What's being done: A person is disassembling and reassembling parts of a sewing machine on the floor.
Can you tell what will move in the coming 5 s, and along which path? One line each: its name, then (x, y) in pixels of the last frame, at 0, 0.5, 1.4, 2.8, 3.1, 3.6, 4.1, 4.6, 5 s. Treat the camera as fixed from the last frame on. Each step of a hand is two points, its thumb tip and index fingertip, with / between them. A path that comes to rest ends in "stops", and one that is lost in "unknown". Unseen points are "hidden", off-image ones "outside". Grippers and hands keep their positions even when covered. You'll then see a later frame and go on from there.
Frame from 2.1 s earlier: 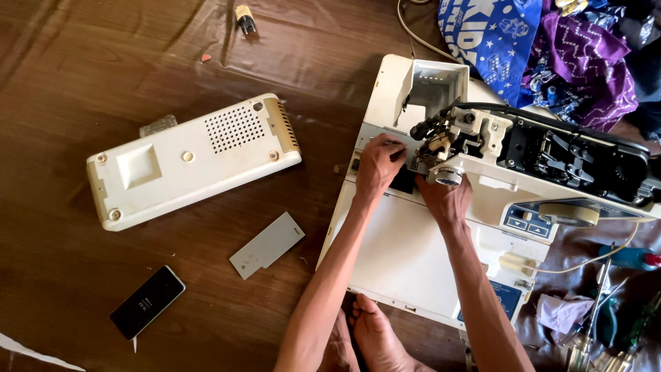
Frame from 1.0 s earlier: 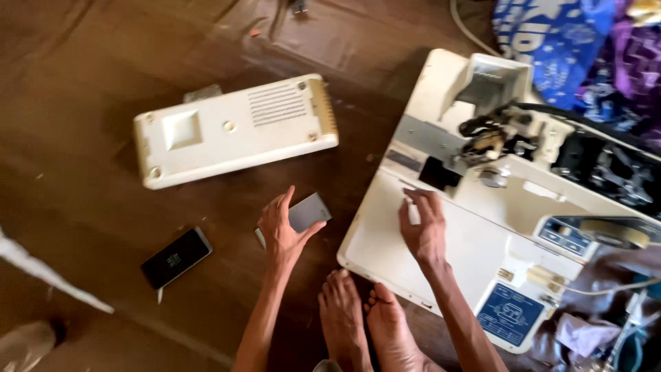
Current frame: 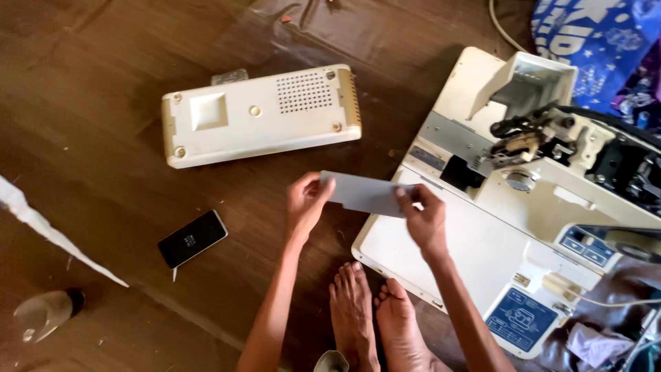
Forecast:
plain grey metal slide plate: (367, 194) (445, 203) (466, 184) (493, 231) (487, 233) (489, 234) (481, 235) (411, 219) (431, 212)
left hand: (336, 183)/(333, 178) (433, 130)/(427, 123) (427, 151)/(427, 123) (464, 154)/(463, 158) (445, 129)/(442, 122) (436, 128)/(438, 130) (445, 127)/(436, 127) (448, 129)/(437, 127) (429, 131)/(434, 114)
right hand: (398, 191)/(400, 198) (485, 208)/(477, 216) (506, 192)/(503, 199) (536, 246)/(529, 249) (531, 248)/(527, 252) (533, 248)/(529, 252) (528, 247)/(525, 252) (454, 223)/(447, 230) (474, 215)/(467, 224)

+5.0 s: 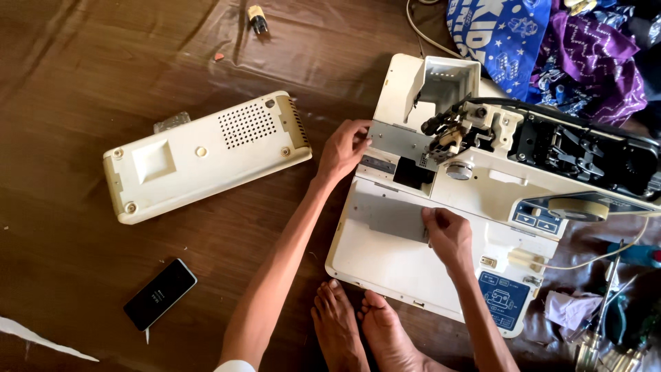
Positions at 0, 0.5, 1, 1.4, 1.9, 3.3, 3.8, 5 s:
plain grey metal slide plate: (390, 216) (391, 229) stops
left hand: (370, 141)/(371, 124) (377, 149)/(365, 132) (380, 151)/(365, 134) (367, 154)/(365, 133) (366, 143)/(366, 131) (361, 148)/(363, 135) (360, 151)/(360, 136) (378, 139)/(369, 129)
right hand: (427, 211)/(424, 221) (427, 208)/(433, 218) (432, 208)/(441, 206) (382, 139)/(381, 136) (379, 135)/(382, 134) (381, 136)/(381, 135) (381, 132)/(378, 132) (450, 181)/(450, 175)

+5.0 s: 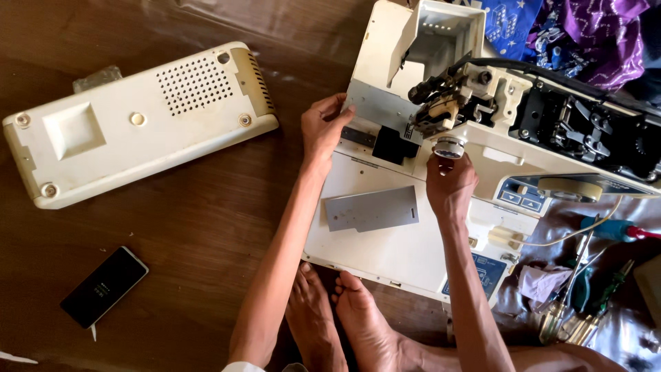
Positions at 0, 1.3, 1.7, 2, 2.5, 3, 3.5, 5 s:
plain grey metal slide plate: (372, 209) (372, 209) (371, 212) (372, 215) (375, 230) (362, 219) (348, 159) (371, 140)
grey needle plate with feed slots: (384, 109) (321, 111) (311, 133) (307, 141) (292, 141) (278, 137) (248, 133) (250, 130)
left hand: (357, 108)/(346, 95) (278, 116)/(273, 107) (269, 138)/(265, 129) (266, 146)/(261, 136) (251, 152)/(244, 143) (236, 151)/(229, 141) (207, 159)/(203, 150) (203, 152)/(198, 142)
right hand: (436, 159)/(436, 152) (414, 187)/(432, 190) (382, 220)/(419, 204) (386, 221)/(416, 204) (363, 226)/(411, 195) (347, 234)/(376, 196) (339, 135)/(333, 130) (347, 129)/(353, 118)

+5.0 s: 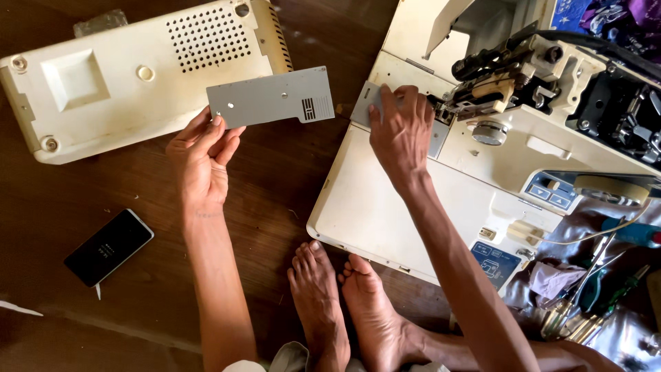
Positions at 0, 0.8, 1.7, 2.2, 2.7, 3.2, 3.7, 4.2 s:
grey needle plate with feed slots: (271, 98) (275, 101) (269, 153) (272, 149) (286, 148) stops
left hand: (218, 118)/(213, 107) (221, 121)/(217, 109) (231, 170)/(225, 158) (238, 163)/(227, 154) (333, 139)/(322, 116) (368, 120)/(356, 104) (368, 115)/(354, 101) (361, 108)/(353, 92)
right hand: (376, 105)/(383, 93) (352, 109)/(382, 93) (417, 155)/(422, 139) (446, 152)/(455, 132) (425, 148)/(450, 124) (423, 148)/(445, 125) (419, 145)/(446, 121) (407, 148)/(437, 126)

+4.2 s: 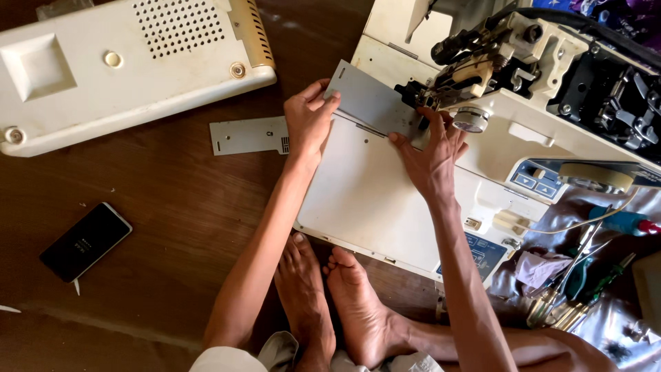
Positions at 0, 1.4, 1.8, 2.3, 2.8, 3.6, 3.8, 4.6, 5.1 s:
plain grey metal slide plate: (372, 100) (337, 143) (323, 142) (318, 89) (293, 80) (315, 77) (314, 80) stops
left hand: (342, 96)/(334, 79) (292, 116)/(294, 122) (290, 115)/(285, 107) (275, 78)/(274, 68) (259, 68)/(248, 51) (284, 67)/(268, 50) (285, 71)/(264, 56) (293, 72)/(278, 56) (294, 69)/(279, 53)
right hand: (389, 137)/(420, 114) (394, 147)/(388, 155) (378, 152)/(373, 155) (358, 119)/(366, 107) (329, 120)/(333, 112) (358, 111)/(364, 130) (354, 111)/(364, 97) (362, 115)/(372, 96) (364, 115)/(373, 94)

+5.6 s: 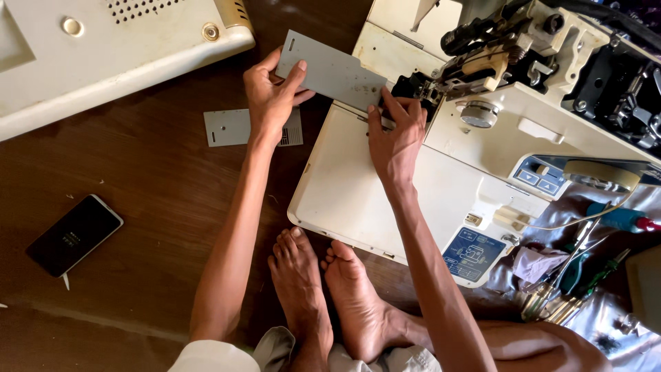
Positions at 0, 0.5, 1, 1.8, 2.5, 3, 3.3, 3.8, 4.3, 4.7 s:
plain grey metal slide plate: (332, 72) (346, 77) (348, 79) (362, 86) (369, 89) (374, 93) (381, 95) (387, 98) stops
left hand: (304, 61)/(284, 45) (322, 67)/(315, 51) (325, 68)/(320, 53) (339, 77)/(319, 61) (345, 81)/(338, 73) (351, 84)/(343, 76) (358, 88)/(334, 73) (363, 89)/(343, 71) (343, 85)/(342, 72) (360, 91)/(337, 70)
right hand: (375, 109)/(385, 87) (388, 113)/(398, 94) (392, 117)/(406, 90) (397, 121)/(406, 101) (403, 127)/(407, 114) (409, 127)/(409, 119) (415, 130)/(413, 123) (426, 136)/(433, 120) (420, 130)/(417, 123) (424, 130)/(418, 123)

